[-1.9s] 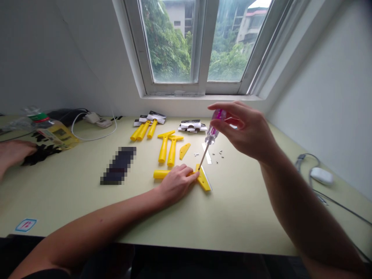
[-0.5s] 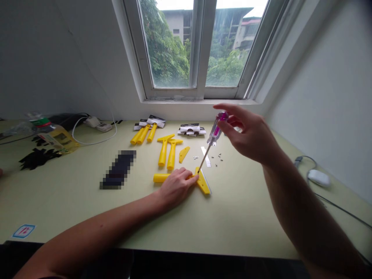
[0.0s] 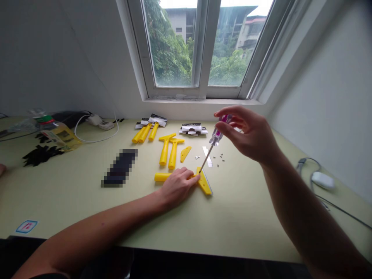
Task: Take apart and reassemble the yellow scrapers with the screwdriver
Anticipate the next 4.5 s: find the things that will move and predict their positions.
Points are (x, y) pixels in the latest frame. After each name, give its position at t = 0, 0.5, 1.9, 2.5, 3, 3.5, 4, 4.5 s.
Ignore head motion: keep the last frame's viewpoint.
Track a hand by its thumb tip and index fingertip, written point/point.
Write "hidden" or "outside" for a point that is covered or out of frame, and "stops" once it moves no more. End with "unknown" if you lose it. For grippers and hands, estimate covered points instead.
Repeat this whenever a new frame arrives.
right hand: (220, 125)/(217, 116) (222, 128)/(216, 110) (226, 131)/(221, 117) (227, 130)/(221, 117) (224, 128)/(218, 117) (214, 122)/(206, 115) (211, 132)/(208, 128) unknown

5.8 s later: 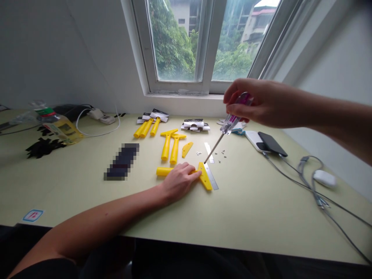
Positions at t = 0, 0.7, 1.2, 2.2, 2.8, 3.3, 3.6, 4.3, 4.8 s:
purple-handled screwdriver: (228, 126) (238, 121) (246, 117) (206, 145) (201, 151) (202, 152) (222, 158) (224, 162) (272, 158)
yellow scraper handle: (179, 172) (178, 169) (188, 157) (175, 176) stops
left hand: (196, 177)/(202, 174) (188, 171)/(197, 164) (190, 161)/(190, 164) (193, 161)/(189, 161) (193, 161)/(188, 163) (193, 161)/(190, 165) (191, 160)/(189, 166) (188, 158)/(191, 165) (186, 156)/(187, 165)
right hand: (227, 110)/(224, 106) (247, 100)/(248, 93) (252, 100)/(259, 87) (197, 153)/(196, 148) (192, 156)/(193, 155) (195, 160)/(196, 161) (206, 160)/(195, 158) (194, 159)/(193, 158) (226, 153)/(226, 153)

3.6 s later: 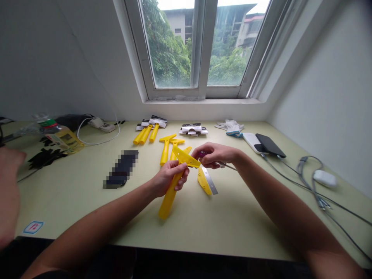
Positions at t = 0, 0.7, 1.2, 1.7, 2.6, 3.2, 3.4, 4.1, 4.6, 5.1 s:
purple-handled screwdriver: (219, 162) (220, 166) (269, 160) (270, 160) (251, 163) hidden hidden hidden (243, 163) (244, 159)
yellow scraper handle: (174, 183) (175, 185) (174, 184) (173, 183) (160, 170) (157, 173) stops
yellow clamp plate: (203, 182) (203, 182) (203, 182) (203, 182) (201, 162) (184, 152) (184, 153) (186, 154) stops
left hand: (188, 165)/(186, 171) (185, 163)/(189, 169) (184, 161)/(185, 170) (184, 162)/(184, 169) (170, 149)/(170, 155) (166, 151)/(165, 157) (166, 151)/(165, 157) (167, 152)/(166, 158) stops
right hand: (202, 164)/(192, 163) (191, 164)/(191, 163) (224, 156)/(224, 157) (218, 159)/(217, 157) (204, 176)/(195, 159) (182, 158)/(185, 147) (182, 159)/(186, 149) (189, 154)/(192, 148) (188, 162)/(184, 149) (193, 155)/(186, 147)

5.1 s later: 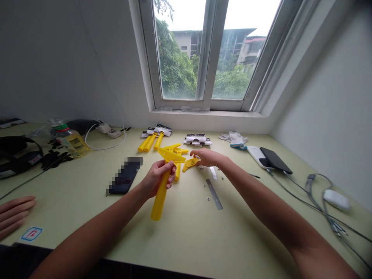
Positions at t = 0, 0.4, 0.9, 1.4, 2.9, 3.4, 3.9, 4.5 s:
purple-handled screwdriver: (250, 174) (243, 167) hidden hidden hidden hidden hidden (244, 170)
metal scraper blade: (214, 194) (214, 194) (214, 194) (214, 194) (218, 198) (215, 174) (213, 172) hidden
left hand: (174, 162)/(173, 170) (175, 164)/(174, 172) (175, 164)/(174, 172) (176, 165)/(175, 173) (178, 167)/(177, 174) stops
right hand: (197, 166)/(191, 157) (199, 161)/(195, 160) (190, 162)/(186, 152) (191, 162)/(193, 158) (216, 188)/(215, 179) (214, 168)/(213, 158) (210, 168)/(208, 160) (205, 175)/(205, 177)

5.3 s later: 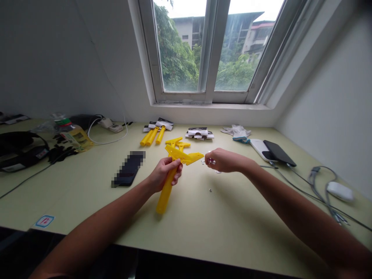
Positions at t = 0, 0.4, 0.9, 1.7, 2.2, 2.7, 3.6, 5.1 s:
purple-handled screwdriver: (260, 166) (258, 175) (259, 175) (247, 161) (256, 166) (236, 130) (246, 129) (250, 128)
yellow scraper handle: (168, 180) (169, 181) (169, 181) (171, 181) (169, 179) (165, 150) (167, 154) (165, 153)
left hand: (181, 161)/(180, 168) (182, 161)/(180, 169) (182, 162)/(181, 169) (182, 162)/(181, 170) (179, 158)/(178, 165) (177, 140)/(172, 136) (187, 147)/(178, 138) unknown
right hand: (211, 167)/(209, 169) (211, 187)/(211, 188) (215, 191)/(213, 191) (207, 163)/(205, 163) (206, 158)/(209, 157) (223, 133)/(229, 135) (230, 132)/(237, 134) (234, 131)/(238, 133)

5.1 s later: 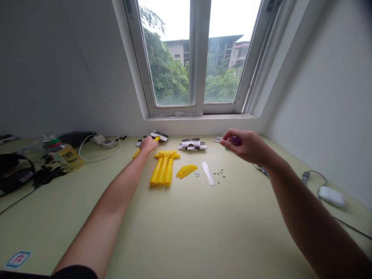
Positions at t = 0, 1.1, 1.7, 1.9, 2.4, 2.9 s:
purple-handled screwdriver: (235, 140) (221, 162) (224, 162) (224, 162) (228, 165) (229, 160)
yellow scraper with blade: hidden (169, 189) (176, 191) (189, 199) (194, 197) (195, 178)
black and white cardboard sleeve: hidden (193, 172) (198, 174) (203, 178) (207, 184) (218, 200)
right hand: (220, 144)/(225, 145) (200, 162)/(201, 161) (202, 164)/(202, 164) (203, 164)/(204, 163) (203, 157)/(206, 155) (207, 145)/(214, 144)

